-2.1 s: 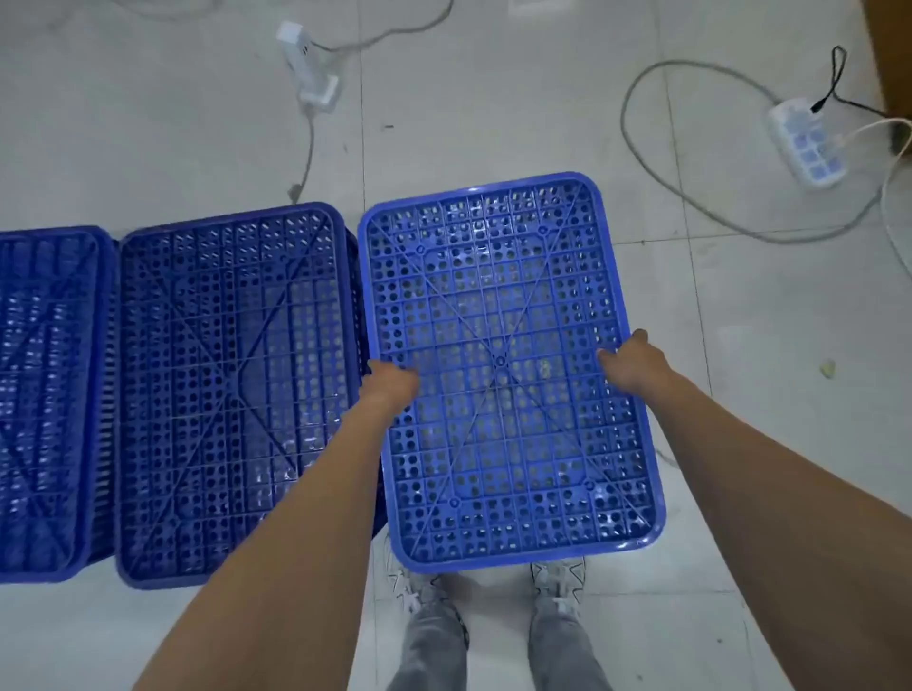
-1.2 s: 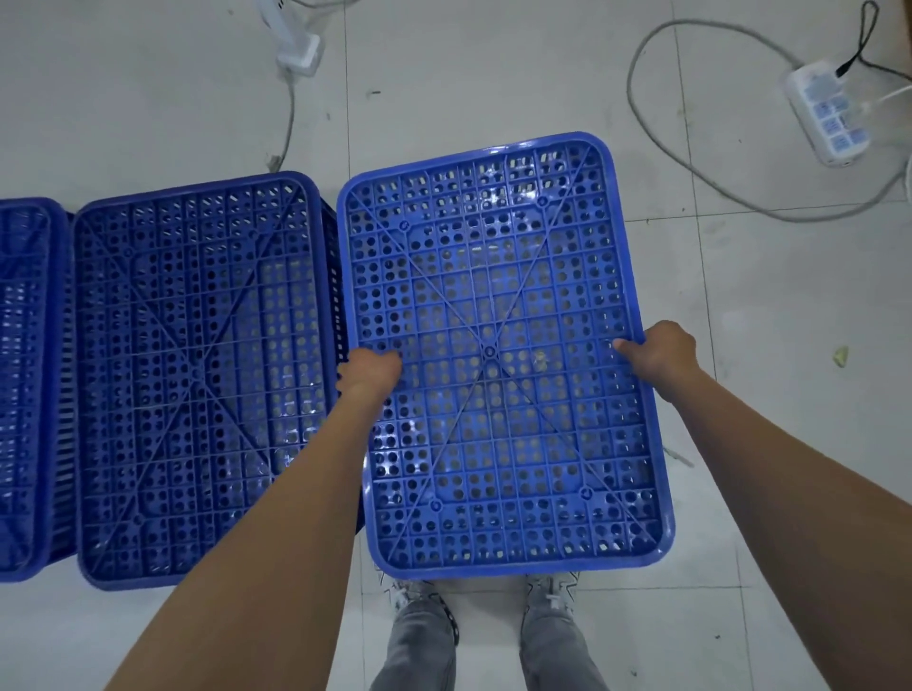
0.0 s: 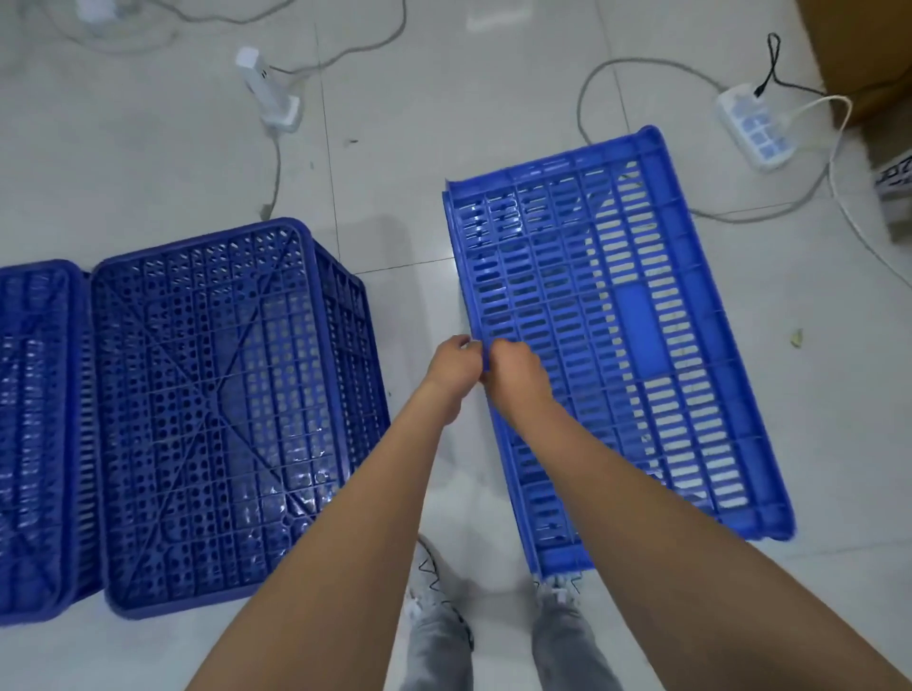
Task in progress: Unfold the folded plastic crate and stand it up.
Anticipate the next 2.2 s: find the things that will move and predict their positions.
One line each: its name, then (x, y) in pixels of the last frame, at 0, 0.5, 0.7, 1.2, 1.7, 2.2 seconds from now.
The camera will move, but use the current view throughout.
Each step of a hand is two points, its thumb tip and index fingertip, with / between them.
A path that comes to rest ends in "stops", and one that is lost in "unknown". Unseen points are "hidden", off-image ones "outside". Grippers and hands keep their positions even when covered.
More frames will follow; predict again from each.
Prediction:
bright blue plastic crate: (606, 349) (603, 354) (602, 354) (566, 335) (545, 333) (514, 349)
left hand: (475, 343)/(468, 334) (503, 371)/(482, 351) (494, 373)/(479, 356) (498, 289)/(476, 283) (440, 343)/(435, 336) (407, 378)/(381, 363)
right hand: (489, 370)/(496, 366) (675, 320)/(723, 324) (680, 320)/(714, 334) (552, 316)/(578, 319) (432, 382)/(442, 366) (612, 336)/(646, 292)

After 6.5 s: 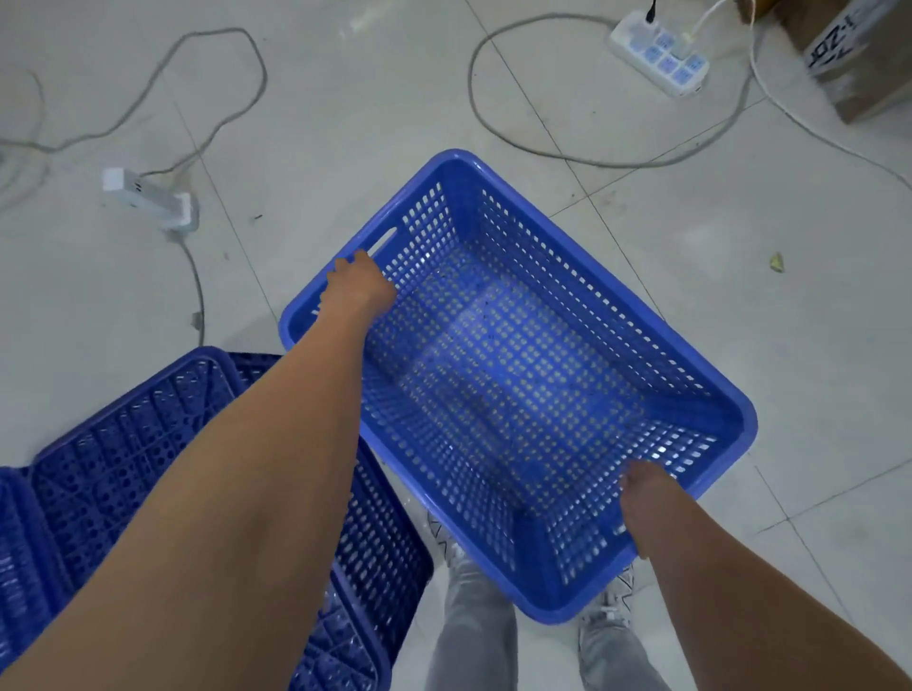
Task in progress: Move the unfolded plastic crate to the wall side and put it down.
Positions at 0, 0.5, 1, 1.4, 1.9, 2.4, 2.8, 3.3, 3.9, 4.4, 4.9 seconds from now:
bright blue plastic crate: (513, 382) (505, 371) (513, 351) (506, 341) (519, 333) (516, 359) (517, 355) (510, 363) (562, 405) outside hidden
left hand: (380, 286)/(356, 258) (380, 261)/(357, 238) (355, 292)/(323, 271) (342, 345)/(290, 322) (349, 349)/(301, 342) (344, 422)/(320, 432) (355, 437)/(331, 440) (348, 430)/(346, 430) (307, 485)/(305, 488) outside unknown

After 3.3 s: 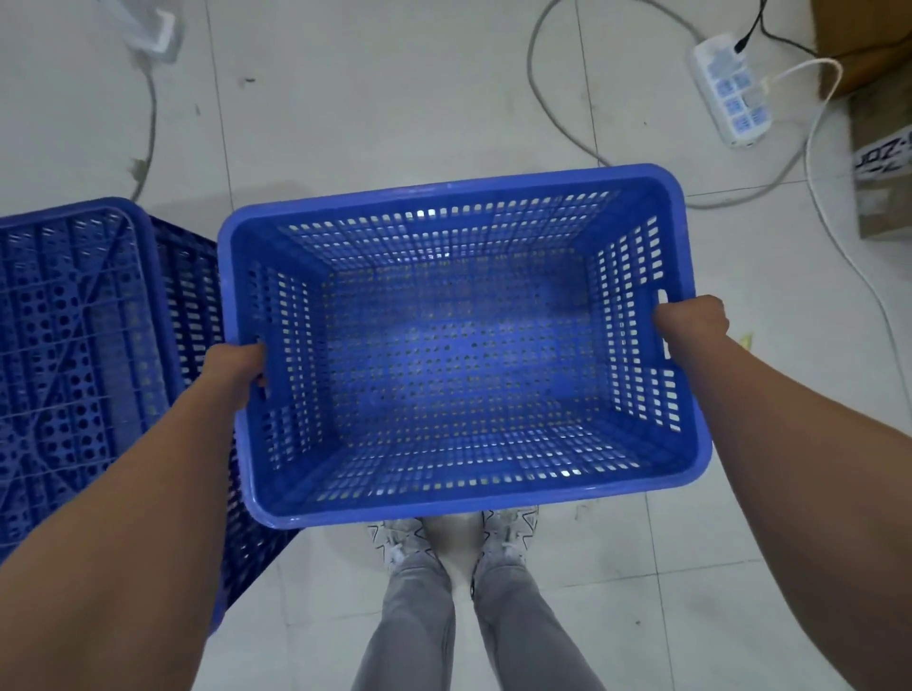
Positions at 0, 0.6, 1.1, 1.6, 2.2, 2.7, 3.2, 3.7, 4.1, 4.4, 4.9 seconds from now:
bright blue plastic crate: (463, 346) (499, 416) outside hidden hidden hidden hidden hidden hidden outside outside
left hand: (265, 354)/(264, 353) (180, 404)/(179, 406) outside unknown
right hand: (660, 315)/(681, 315) (851, 380)/(869, 375) outside unknown

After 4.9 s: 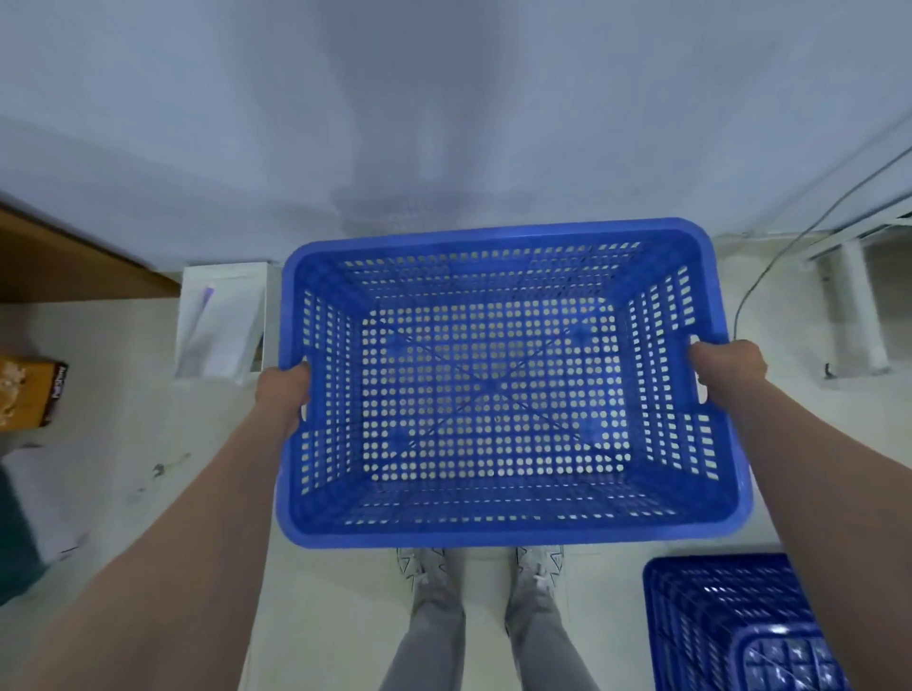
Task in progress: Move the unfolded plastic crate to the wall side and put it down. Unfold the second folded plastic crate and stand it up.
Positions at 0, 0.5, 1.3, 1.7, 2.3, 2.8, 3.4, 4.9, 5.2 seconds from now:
bright blue plastic crate: (502, 385) (496, 352) (481, 361) (483, 349) (485, 325) (484, 309) stops
left hand: (308, 360)/(305, 371) (340, 326)/(334, 336) (351, 368)/(342, 364) (347, 361)/(340, 356) (349, 332)/(337, 326) (385, 325)/(368, 310) (595, 420)/(573, 373) outside outside
right hand: (692, 349)/(707, 364) (649, 312)/(660, 321) (632, 346)/(644, 342) (640, 358)/(647, 356) (637, 338)/(645, 334) (604, 317)/(628, 293) (721, 455)/(758, 413) outside outside

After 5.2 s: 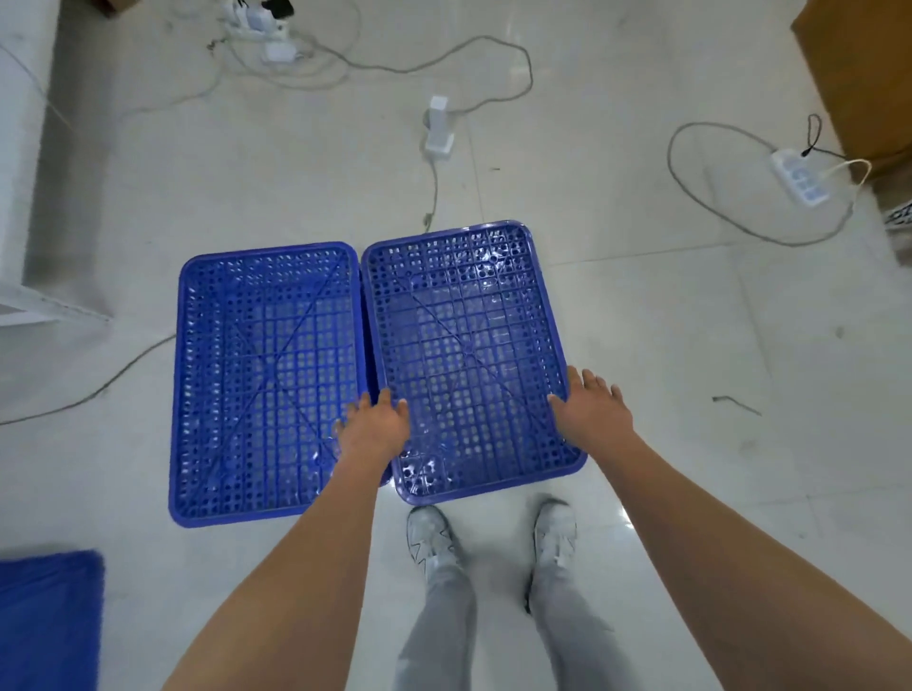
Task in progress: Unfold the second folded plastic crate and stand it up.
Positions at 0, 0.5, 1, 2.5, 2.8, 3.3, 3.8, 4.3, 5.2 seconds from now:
dark blue plastic crate: (467, 359) (471, 354) (470, 354) (535, 313) (517, 323) (515, 327) (558, 314) (552, 311) (572, 323)
left hand: (403, 401)/(385, 388) (418, 383)/(387, 366) (411, 378)/(379, 355) (458, 323)/(466, 330) (442, 331)/(453, 340) (462, 338)/(427, 334) (473, 304)/(463, 305) (460, 329)/(457, 328) (493, 386)/(495, 372)
right hand: (553, 391)/(573, 363) (544, 361)/(568, 349) (549, 355)/(560, 361) (469, 326)/(484, 327) (462, 342)/(471, 347) (571, 307)/(587, 329) (574, 301)/(584, 326) (510, 375)/(521, 372) (581, 420)/(569, 406)

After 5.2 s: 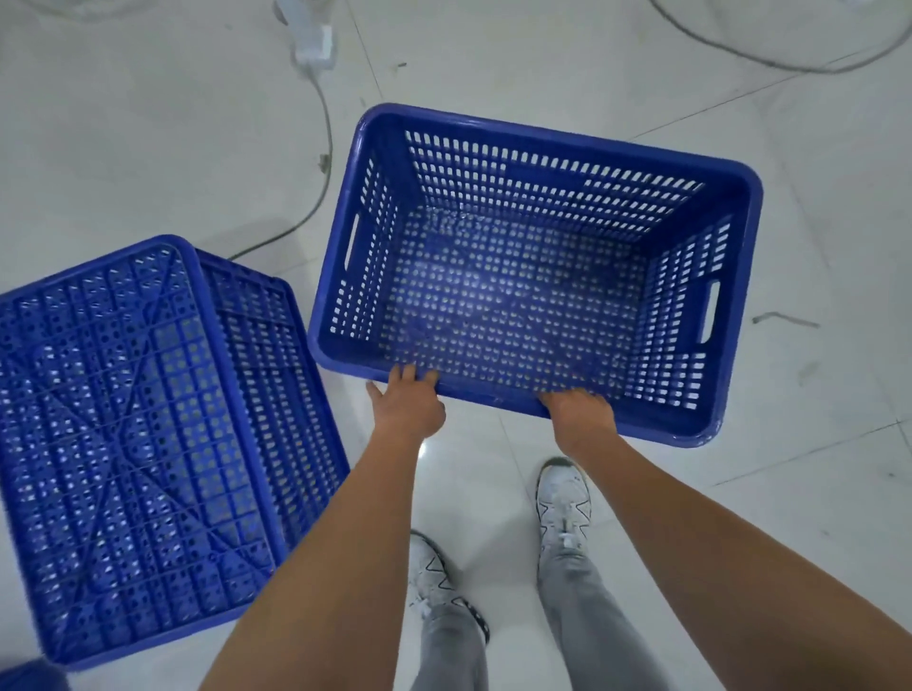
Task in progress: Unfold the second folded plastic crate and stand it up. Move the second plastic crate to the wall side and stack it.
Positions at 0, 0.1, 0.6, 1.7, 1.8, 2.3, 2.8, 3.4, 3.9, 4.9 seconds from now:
dark blue plastic crate: (530, 278) (536, 282) (534, 309) (525, 310) (524, 312) (527, 322) (576, 346) outside hidden hidden
left hand: (430, 401)/(432, 375) (442, 418)/(446, 389) (412, 379)/(398, 369) (366, 326)/(326, 331) (365, 327)/(332, 337) (351, 337)/(330, 346) (274, 394)/(259, 401) outside unknown
right hand: (569, 422)/(549, 402) (589, 427)/(566, 409) (646, 345)/(667, 327) (711, 271)/(722, 269) (709, 266)/(722, 269) (719, 259)/(728, 267) (867, 232)/(880, 246) outside unknown

